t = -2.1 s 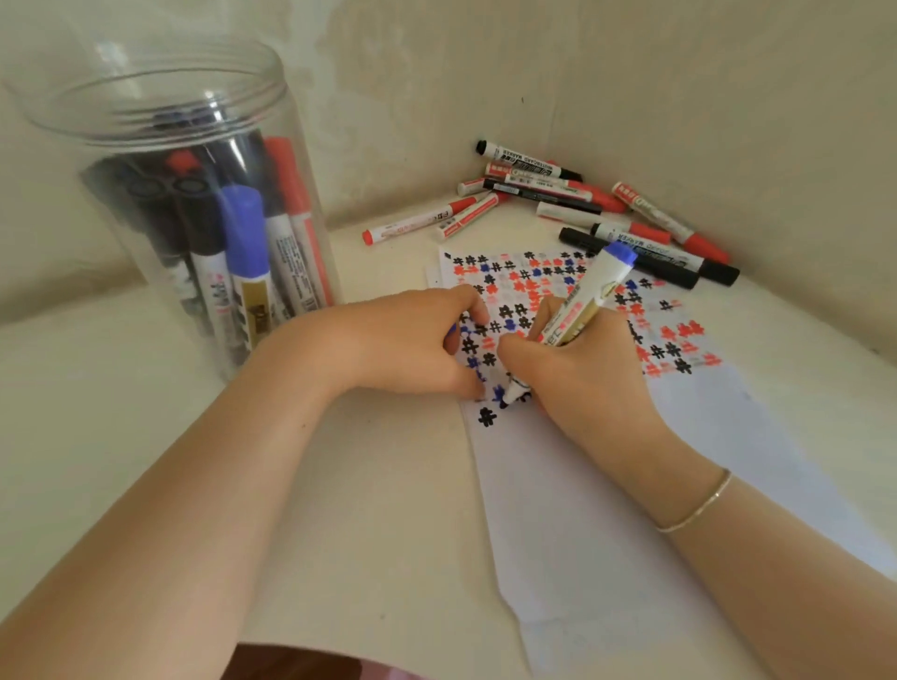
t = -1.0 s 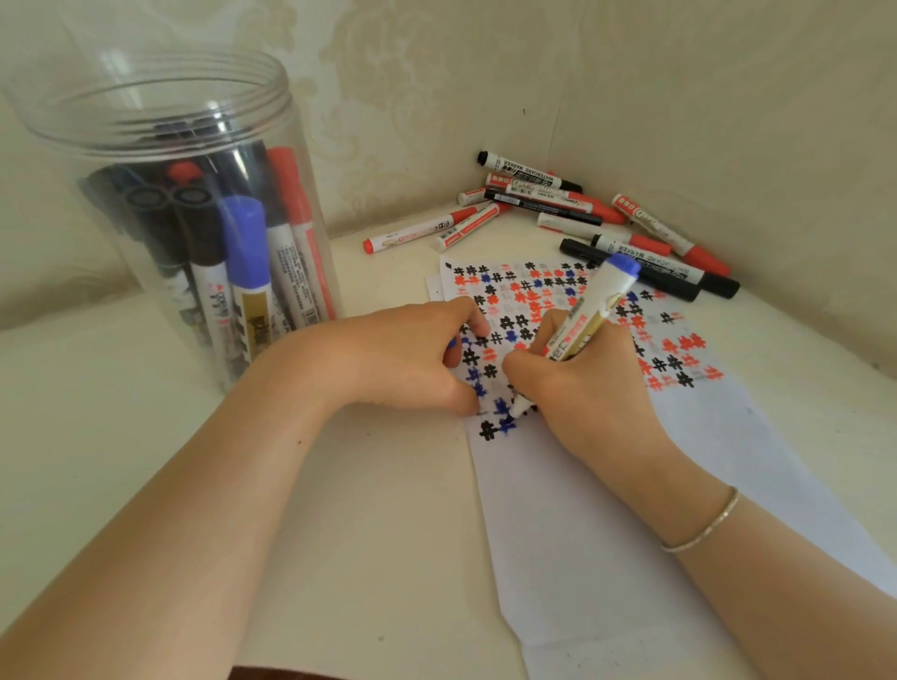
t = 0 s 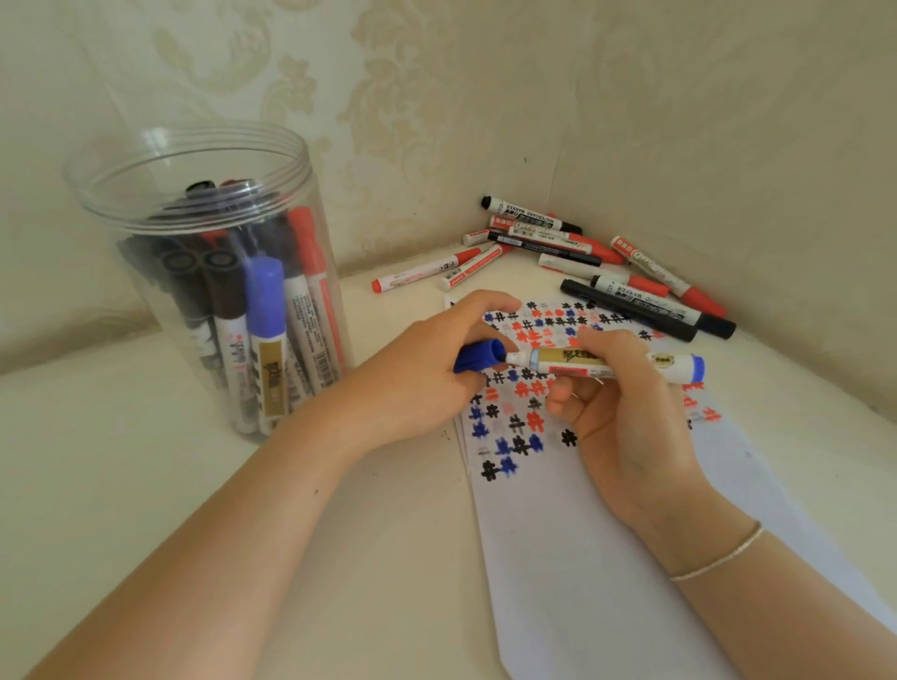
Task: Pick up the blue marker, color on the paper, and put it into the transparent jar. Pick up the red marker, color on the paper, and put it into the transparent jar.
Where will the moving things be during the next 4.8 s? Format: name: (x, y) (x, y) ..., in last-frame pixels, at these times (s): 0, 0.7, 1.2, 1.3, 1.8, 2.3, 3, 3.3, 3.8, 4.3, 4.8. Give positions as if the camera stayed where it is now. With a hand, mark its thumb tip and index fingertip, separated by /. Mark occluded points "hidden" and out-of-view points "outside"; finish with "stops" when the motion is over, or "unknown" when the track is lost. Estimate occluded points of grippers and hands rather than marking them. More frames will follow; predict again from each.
blue marker with gold label: (603, 365) (544, 367) (519, 358) (519, 345) (459, 50) (216, 103) (295, 313) (300, 329) (295, 313) stops
slim white marker with red cap: (426, 269) (426, 269) (426, 269) (426, 269) (423, 267) (419, 264) (444, 213) (442, 200) (566, 158) (596, 238) (656, 301)
left hand: (480, 376)/(527, 305) (509, 363)/(523, 367) (504, 312)/(493, 348) (499, 301)/(483, 333) outside outside (301, 244)/(264, 213) (299, 235)/(268, 217) (548, 168)/(504, 161) (574, 256)/(584, 298) (531, 285)/(502, 329)
right hand: (573, 331)/(573, 339) (579, 329)/(583, 341) (556, 310)/(580, 378) (555, 290)/(586, 361) (456, 17)/(439, 76) (391, 272)/(366, 265) (410, 190)/(426, 179) (428, 140)/(423, 199) (488, 158)/(511, 162) (537, 248)/(570, 255) (609, 246)/(580, 297)

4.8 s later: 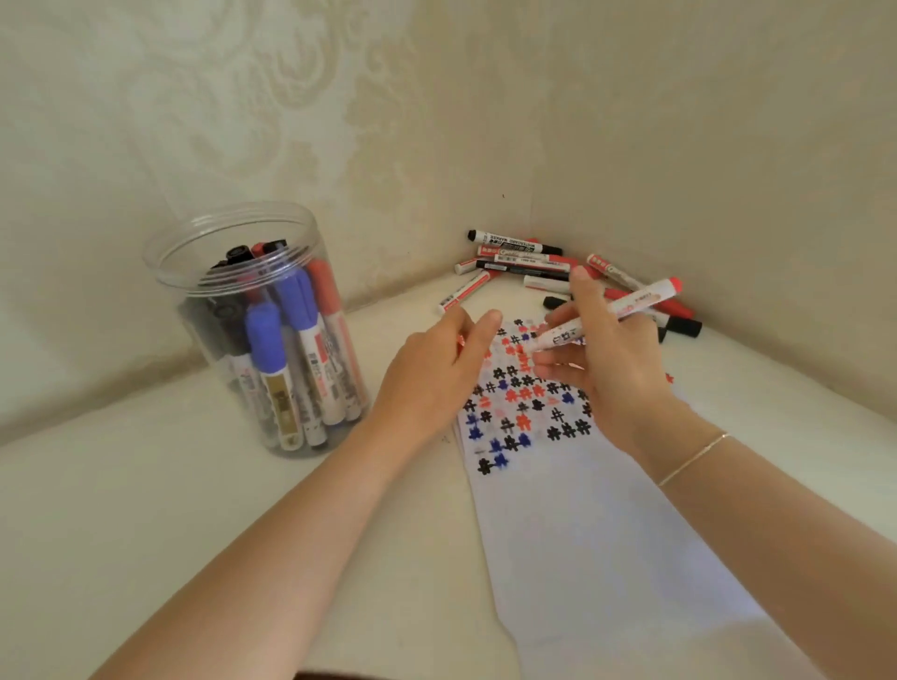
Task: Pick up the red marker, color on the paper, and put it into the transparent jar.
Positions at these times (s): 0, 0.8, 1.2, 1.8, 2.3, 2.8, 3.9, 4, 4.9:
slim white marker with red cap: (607, 313) (573, 383) (571, 387) (577, 385) (635, 365) (597, 370) (510, 377) (506, 380) (221, 16)
left hand: (504, 308)/(486, 347) (500, 382)/(457, 401) (500, 383)/(457, 402) (501, 385)/(459, 402) (485, 361)/(505, 355) (512, 386)/(503, 366) (499, 346)/(496, 366) (500, 349)/(489, 368) outside
right hand: (566, 270)/(548, 314) (511, 399)/(534, 414) (511, 405)/(529, 421) (515, 402)/(538, 418) (557, 327)/(564, 347) (573, 349)/(575, 357) (530, 339)/(526, 371) (528, 340)/(524, 374) (362, 140)/(360, 189)

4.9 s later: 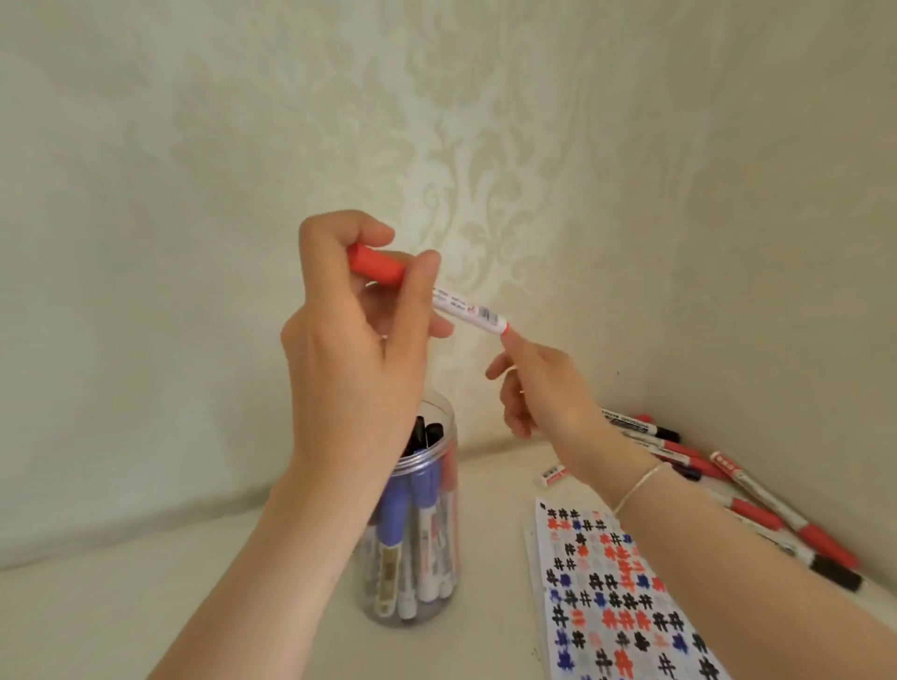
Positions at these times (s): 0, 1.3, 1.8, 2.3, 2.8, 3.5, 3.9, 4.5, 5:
slim white marker with red cap: (429, 292) (405, 554) hidden hidden hidden (406, 542) stops
red marker with red-striped label: (558, 474) (512, 424) (585, 400) (657, 452) (731, 548) (713, 632) stops
left hand: (430, 251)/(391, 239) (405, 440)/(403, 454) (572, 419)/(540, 404) (640, 464)/(655, 467) (598, 517)/(574, 527) (625, 607)/(578, 564) stops
right hand: (500, 340)/(491, 378) (517, 382)/(528, 391) (588, 373)/(595, 383) (605, 424)/(637, 448) (661, 512)/(653, 516) (636, 628)/(661, 656) (646, 628)/(668, 658) (643, 628)/(666, 658) (639, 623)/(669, 661)

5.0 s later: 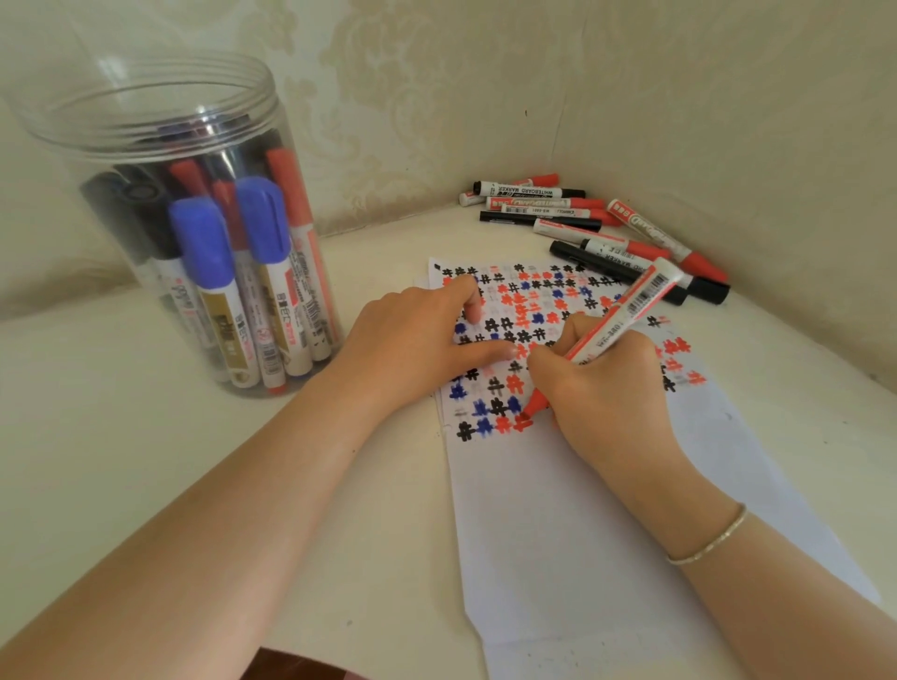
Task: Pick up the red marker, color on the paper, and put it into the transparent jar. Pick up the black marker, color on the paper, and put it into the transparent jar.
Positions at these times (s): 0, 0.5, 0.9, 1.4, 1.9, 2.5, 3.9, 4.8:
red marker with red-striped label: (607, 335) (644, 317) (606, 326) (541, 316) (526, 333) (491, 10) outside outside
slim all-black marker: (540, 220) (540, 220) (540, 220) (540, 220) (540, 220) hidden (503, 222) (338, 89)
left hand: (521, 342)/(473, 316) (488, 314)/(516, 264) (507, 332)/(530, 268) (514, 324)/(529, 307) (517, 284)/(487, 319) outside outside outside
right hand: (534, 348)/(560, 375) (611, 279)/(599, 281) (582, 293)/(597, 314) (592, 287)/(591, 290) (543, 288)/(553, 331) (506, 60)/(533, 109) (471, 210)/(449, 203) (269, 43)/(260, 34)

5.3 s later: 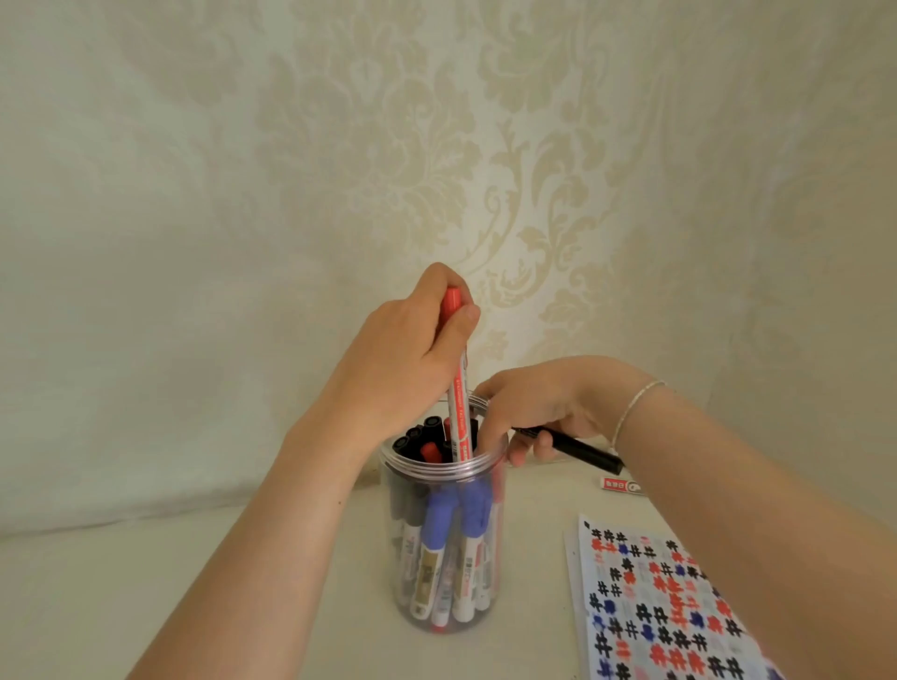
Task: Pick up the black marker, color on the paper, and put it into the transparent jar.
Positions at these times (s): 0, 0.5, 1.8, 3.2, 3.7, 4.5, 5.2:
red marker with red-striped label: (457, 381) (456, 373) (487, 531) (491, 544) stops
slim all-black marker: (549, 437) (556, 442) (556, 467) (871, 515) outside outside outside
left hand: (472, 303)/(470, 310) (456, 299)/(461, 311) (486, 452)/(489, 461) (705, 506)/(672, 523) (693, 615)/(641, 614) (693, 622)/(634, 622) (695, 620)/(635, 622)
right hand: (481, 459)/(463, 454) (478, 444)/(476, 453) (461, 410)/(471, 442) (819, 467)/(805, 490) (720, 661)/outside (718, 674)/outside (717, 677)/outside

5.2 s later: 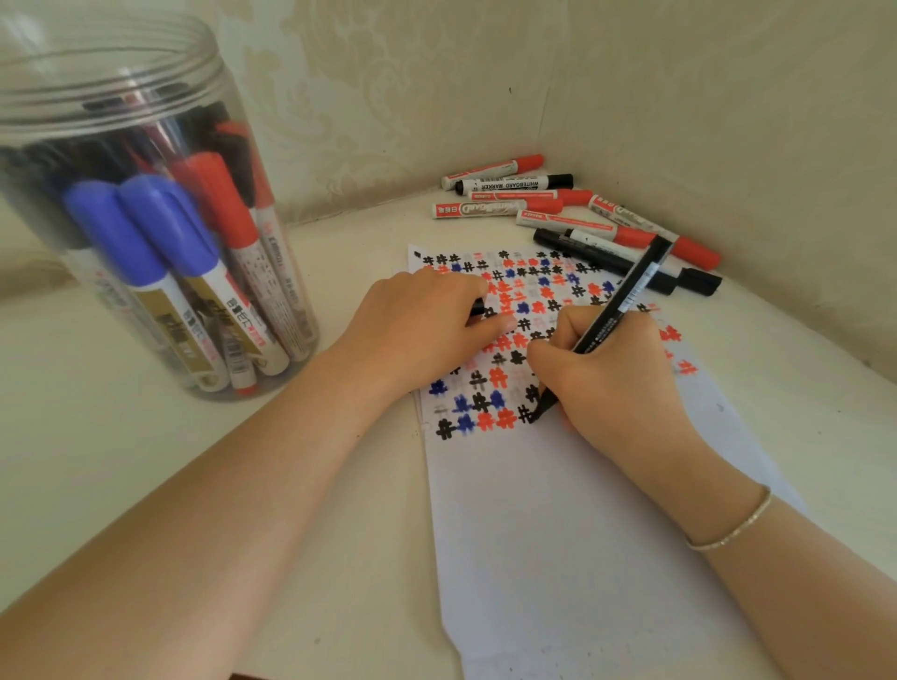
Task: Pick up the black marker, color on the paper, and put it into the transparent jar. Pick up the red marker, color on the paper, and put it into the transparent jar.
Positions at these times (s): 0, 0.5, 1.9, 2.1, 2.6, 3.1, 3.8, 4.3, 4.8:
slim all-black marker: (603, 327) (669, 305) (573, 294) (543, 243) outside outside (167, 92) hidden hidden
red marker with lettered white barrel: (498, 209) (498, 209) (498, 209) (498, 209) hidden hidden (489, 196) (467, 160) outside
left hand: (519, 306)/(463, 324) (521, 308)/(522, 316) (535, 260)/(527, 339) (504, 214)/(501, 273) unknown
right hand: (535, 343)/(563, 371) (632, 256)/(613, 265) (581, 246)/(559, 292) (557, 193)/(540, 241) outside (187, 86)/(201, 125) (469, 178)/(457, 156) (470, 153)/(457, 145) outside

